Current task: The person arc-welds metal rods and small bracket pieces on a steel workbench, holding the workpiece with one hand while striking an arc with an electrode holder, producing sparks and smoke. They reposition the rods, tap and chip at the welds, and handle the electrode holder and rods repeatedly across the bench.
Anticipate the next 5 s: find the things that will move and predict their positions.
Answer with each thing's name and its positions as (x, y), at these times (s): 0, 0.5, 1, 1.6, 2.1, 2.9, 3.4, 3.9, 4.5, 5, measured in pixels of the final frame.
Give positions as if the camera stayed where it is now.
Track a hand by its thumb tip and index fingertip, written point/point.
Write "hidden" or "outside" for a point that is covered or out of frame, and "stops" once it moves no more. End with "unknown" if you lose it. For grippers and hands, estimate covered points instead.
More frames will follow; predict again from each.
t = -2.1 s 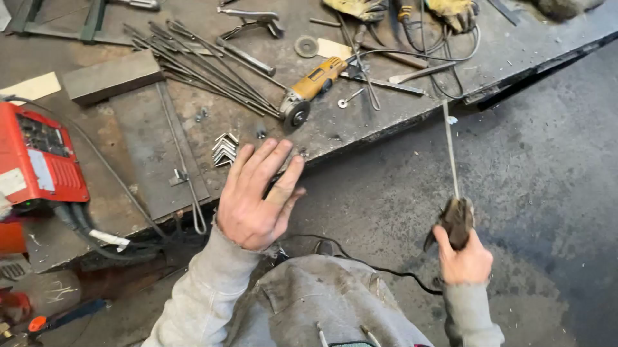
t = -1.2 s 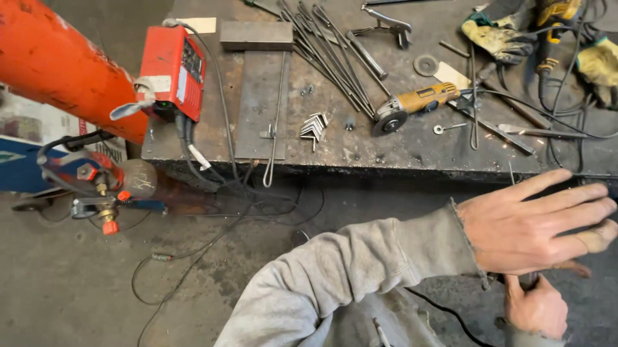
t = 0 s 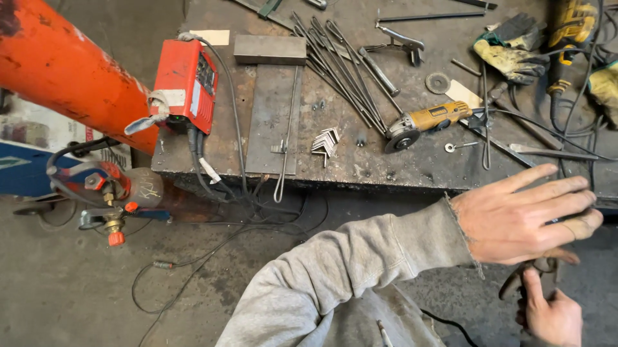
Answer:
electrode holder with welding rod: (543, 272) (545, 280) (530, 332) (529, 283) (528, 274) (516, 302) outside (493, 309) (500, 319) (492, 308)
left hand: (570, 263)/(596, 217) (555, 270)/(585, 226) (554, 320)/(590, 291) (559, 262)/(598, 245) (549, 221)/(592, 203) (571, 274)/(605, 264) outside/(602, 345) (522, 261)/(559, 248) (547, 287)/(580, 275) (545, 269)/(578, 257)
right hand: (528, 275)/(529, 303) (530, 278)/(530, 301) (523, 291)/(540, 273) (522, 274)/(519, 295) (520, 276)/(513, 297) (506, 296)/(501, 323) (517, 325)/(530, 303) (479, 313)/(486, 330) (492, 315)/(495, 337) (485, 311)/(485, 334)

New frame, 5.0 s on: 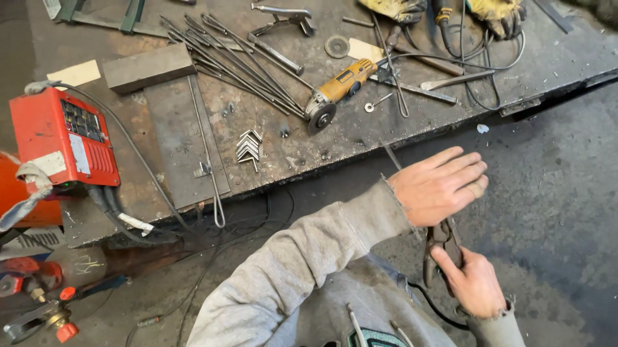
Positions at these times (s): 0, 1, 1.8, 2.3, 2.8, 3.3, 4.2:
electrode holder with welding rod: (443, 245) (441, 239) (438, 242) (449, 240) (348, 240) (335, 234) (322, 232)
left hand: (462, 198)/(483, 177) (436, 172)/(453, 155) (438, 169)/(450, 153) (338, 233)/(337, 222) (205, 249)/(203, 241) (166, 237)/(133, 212) (192, 209)/(166, 169)
right hand: (438, 250)/(446, 269) (432, 251)/(442, 263) (429, 253)/(441, 267) (420, 258)/(436, 247) (334, 265)/(343, 234) (325, 258)/(331, 231) (314, 258)/(322, 228)

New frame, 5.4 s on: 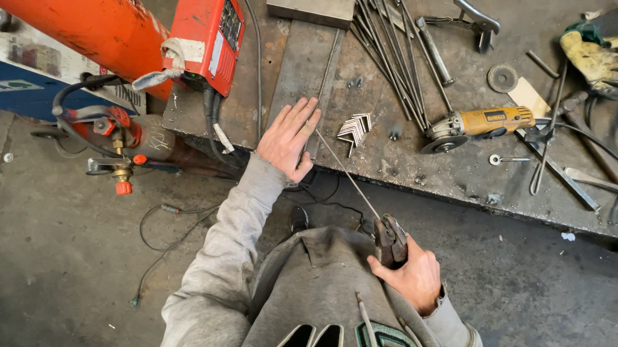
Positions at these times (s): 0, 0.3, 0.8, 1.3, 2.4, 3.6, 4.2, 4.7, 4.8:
electrode holder with welding rod: (390, 241) (390, 240) (388, 243) (389, 244) (402, 247) (393, 246) (391, 241) stops
left hand: (304, 156)/(317, 108) (308, 158)/(323, 113) (321, 163)/(336, 121) (320, 164)/(336, 123) (308, 158)/(322, 114) (303, 159)/(320, 116) (312, 161)/(328, 121) (318, 164)/(335, 128) (319, 165)/(335, 128)

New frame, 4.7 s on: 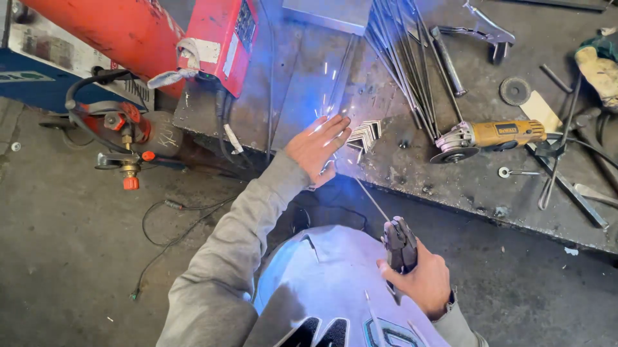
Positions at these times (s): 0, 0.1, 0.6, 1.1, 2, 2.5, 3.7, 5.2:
left hand: (329, 164)/(348, 129) (330, 165)/(348, 129) (327, 164)/(343, 121) (314, 157)/(332, 116) (326, 163)/(347, 124) (329, 165)/(350, 124) (311, 158)/(329, 114) (332, 167)/(354, 131)
right hand: (379, 263)/(396, 229) (379, 264)/(397, 230) (384, 261)/(405, 235) (380, 261)/(402, 232) (379, 262)/(398, 237) (378, 263)/(397, 241) (383, 259)/(404, 238) (378, 263)/(405, 238)

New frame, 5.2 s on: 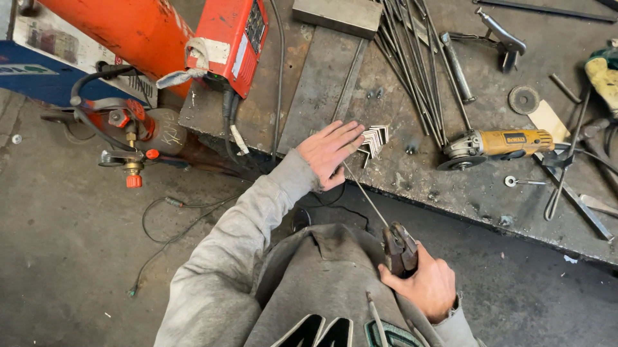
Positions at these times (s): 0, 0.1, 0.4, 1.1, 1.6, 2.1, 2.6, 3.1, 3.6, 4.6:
electrode holder with welding rod: (400, 251) (399, 249) (408, 246) (423, 243) (427, 244) (427, 242) (423, 246) (414, 255) (423, 268) (415, 276)
looped steel rod with small bracket: (339, 104) (339, 104) (339, 104) (330, 119) (322, 119) (320, 123) (322, 119) (336, 123) (326, 122) (324, 133)
left hand: (337, 169)/(361, 134) (337, 169)/(362, 133) (332, 157)/(353, 121) (304, 164)/(301, 172) (294, 164)/(306, 180) (289, 167)/(301, 185) (307, 171)/(315, 188) (316, 178)/(320, 191) (330, 184)/(341, 193) (339, 200)/(334, 207)
right hand: (380, 267)/(408, 242) (383, 267)/(409, 247) (392, 265)/(411, 250) (398, 253)/(426, 228) (402, 254)/(427, 233) (402, 254)/(426, 234) (398, 255)/(422, 233) (388, 263)/(415, 238) (395, 276)/(420, 269) (388, 278)/(416, 263)

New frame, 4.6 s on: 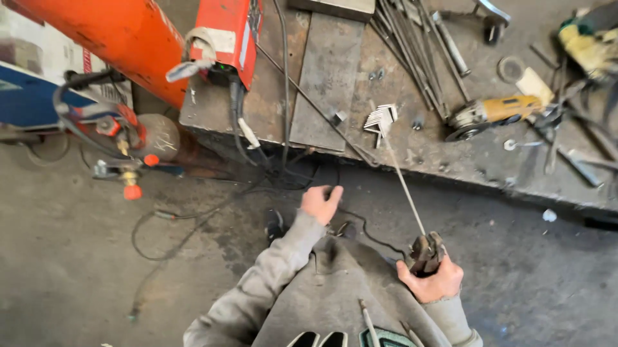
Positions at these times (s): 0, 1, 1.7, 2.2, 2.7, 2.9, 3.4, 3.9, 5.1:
electrode holder with welding rod: (426, 254) (439, 258) (399, 221) (304, 164) (304, 171) (296, 172) (286, 178) (294, 178) (292, 173)
looped steel rod with small bracket: (322, 114) (322, 114) (322, 114) (316, 116) (305, 119) (291, 114) (292, 128) (296, 125) (296, 120)
small steel eye bolt: (520, 145) (520, 145) (520, 145) (520, 145) (520, 145) (520, 145) (501, 152) (485, 158) (319, 129)
left hand: (340, 188)/(335, 196) (339, 178)/(333, 180) (377, 235)/(373, 220) (328, 183)/(323, 183) (333, 186)/(328, 186) (317, 191)/(307, 193) (308, 195)/(299, 201) (308, 191)/(296, 190) (307, 190)/(295, 190)
right hand: (399, 260)/(425, 242) (408, 259)/(437, 245) (379, 245)/(395, 206) (362, 164)/(370, 163) (342, 182)/(333, 189) (360, 190)/(362, 188) (516, 155)/(514, 149) (482, 166)/(489, 161) (323, 128)/(321, 122)

